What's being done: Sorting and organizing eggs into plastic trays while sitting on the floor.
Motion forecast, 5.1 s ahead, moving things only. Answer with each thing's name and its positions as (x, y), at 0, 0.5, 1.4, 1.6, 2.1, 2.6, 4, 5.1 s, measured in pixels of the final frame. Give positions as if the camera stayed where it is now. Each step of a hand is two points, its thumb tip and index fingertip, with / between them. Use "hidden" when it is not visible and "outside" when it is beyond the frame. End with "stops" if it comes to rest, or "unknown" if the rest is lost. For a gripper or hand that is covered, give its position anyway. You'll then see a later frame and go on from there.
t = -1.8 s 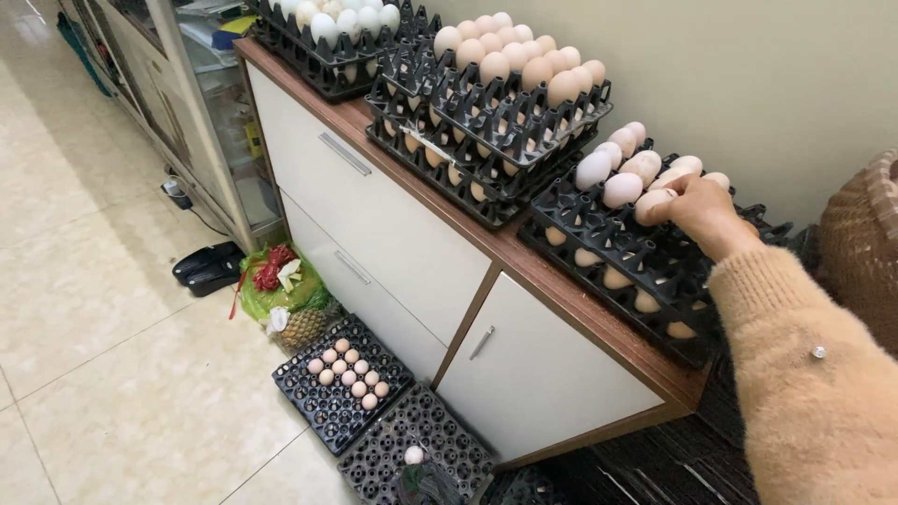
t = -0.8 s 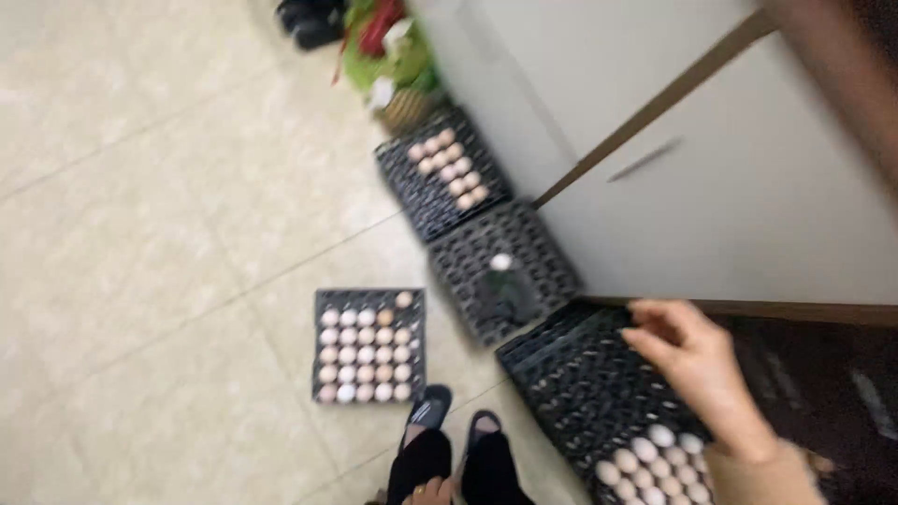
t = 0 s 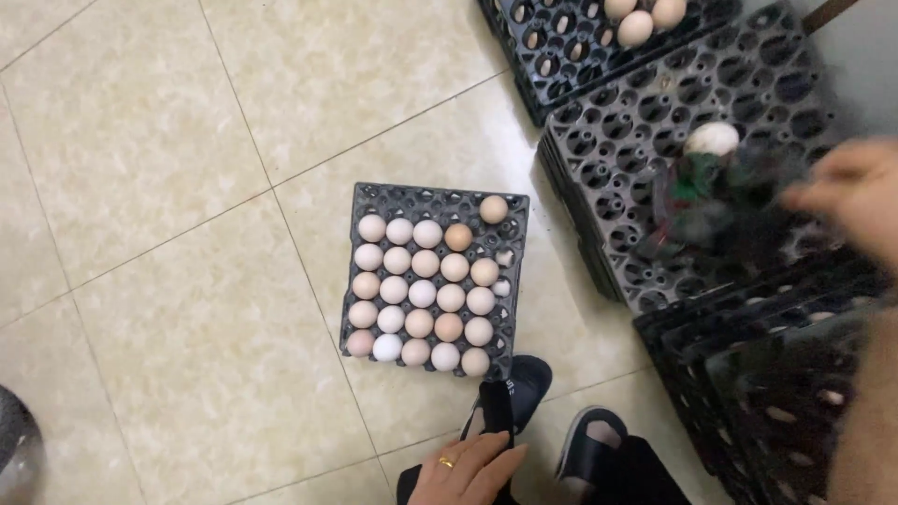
dark striped cloth: (716, 213) (758, 253) hidden hidden (518, 279) stops
left hand: (505, 480)/(522, 451) outside (431, 353)/(429, 334) (429, 344)/(426, 325) (423, 336)/(419, 317) (421, 334)/(417, 316) (428, 331)/(425, 314) (430, 332)/(427, 315)
right hand: (791, 198)/(814, 205) (887, 244)/outside (489, 237)/(485, 229) (484, 228)/(478, 230) (490, 234)/(475, 220) (506, 222)/(502, 215) (521, 240)/(499, 241) (516, 238)/(488, 229)

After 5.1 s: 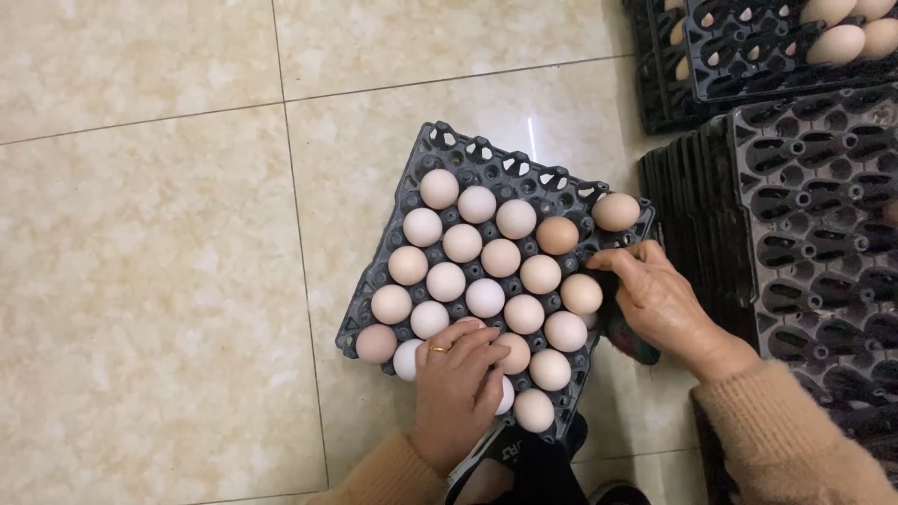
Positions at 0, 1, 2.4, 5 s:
dark striped cloth: (630, 335) (625, 336) (625, 340) (865, 302)
left hand: (501, 374)/(507, 351) (496, 371)/(504, 350) (499, 377)/(506, 351) (547, 424)/(560, 395)
right hand: (628, 286)/(596, 262) (615, 281)/(588, 261) (634, 295)/(585, 240) outside

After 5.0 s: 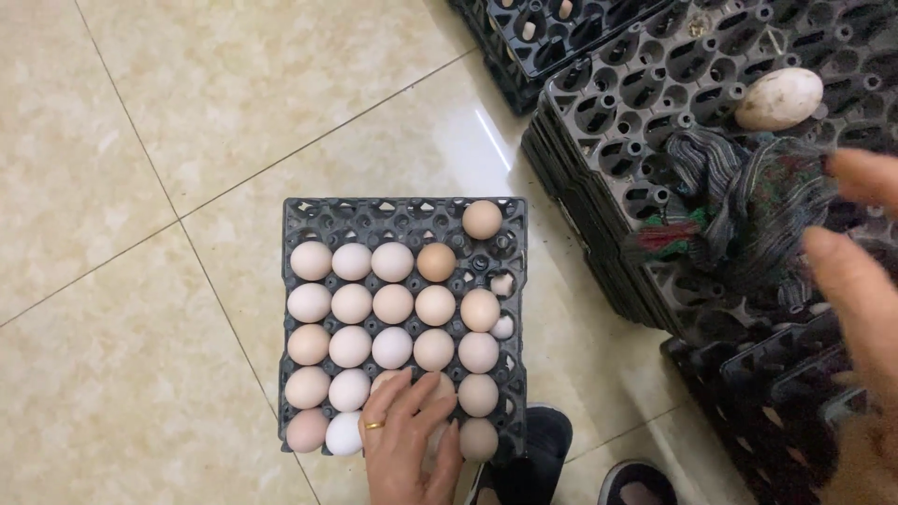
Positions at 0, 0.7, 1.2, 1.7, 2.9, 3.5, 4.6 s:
dark striped cloth: (744, 210) (744, 210) (744, 210) (744, 210) (602, 215) (614, 213) (621, 207)
left hand: (459, 434)/(456, 403) (480, 490)/(476, 465) (473, 502)/(470, 473) (470, 486)/(466, 457) (416, 449)/(408, 430) (408, 443)/(402, 421) (408, 436)/(405, 415)
right hand: (821, 244)/(845, 159) (783, 304)/(782, 240) unknown

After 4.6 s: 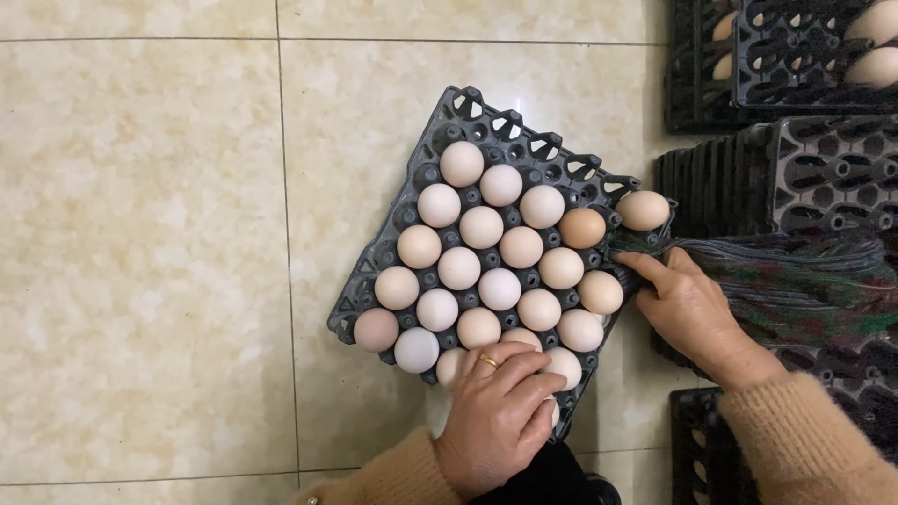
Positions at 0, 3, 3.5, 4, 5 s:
dark striped cloth: (786, 286) (872, 341) stops
left hand: (551, 403)/(564, 383) (560, 473)/(596, 465) outside/(628, 497) outside outside
right hand: (647, 297)/(621, 257) outside outside outside outside

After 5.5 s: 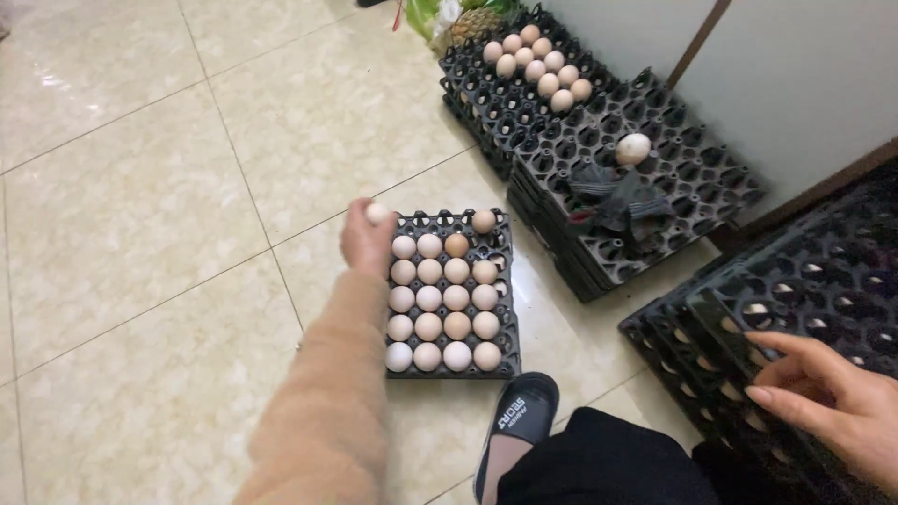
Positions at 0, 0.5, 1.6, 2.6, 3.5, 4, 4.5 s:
pale beige egg: hidden hidden outside (429, 221) (410, 224) stops
white egg: outside outside outside hidden outside outside (811, 377)
left hand: (391, 217)/(370, 202) (381, 222)/(366, 213) (643, 354)/(667, 325) (438, 231)/(421, 211) (417, 236)/(405, 215) (573, 314)/(575, 281) (782, 413)/(823, 361)
right hand: (762, 400)/(758, 340) (749, 389)/(739, 340) outside (749, 357)/(755, 295) outside outside (791, 397)/(816, 308)

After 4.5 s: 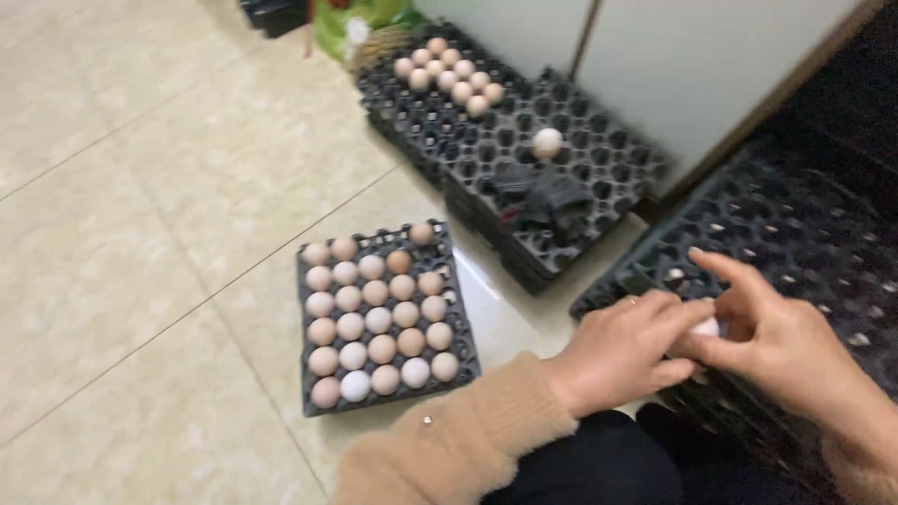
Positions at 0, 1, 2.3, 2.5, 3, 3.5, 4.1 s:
white egg: (704, 327) (370, 239) stops
white egg: hidden hidden (887, 265) (710, 303) (529, 275) (394, 220) (403, 223)
left hand: (681, 365)/(706, 310) (372, 240)/(361, 226) (620, 320)/(627, 280) (672, 335)/(678, 269) (540, 300)/(529, 257) (400, 228)/(390, 208) (402, 236)/(402, 207)
right hand: (692, 348)/(701, 264) (658, 327)/(648, 289) (895, 277)/outside (717, 318)/(728, 238) (612, 319)/(611, 248) (628, 320)/(616, 280) (623, 322)/(611, 289)

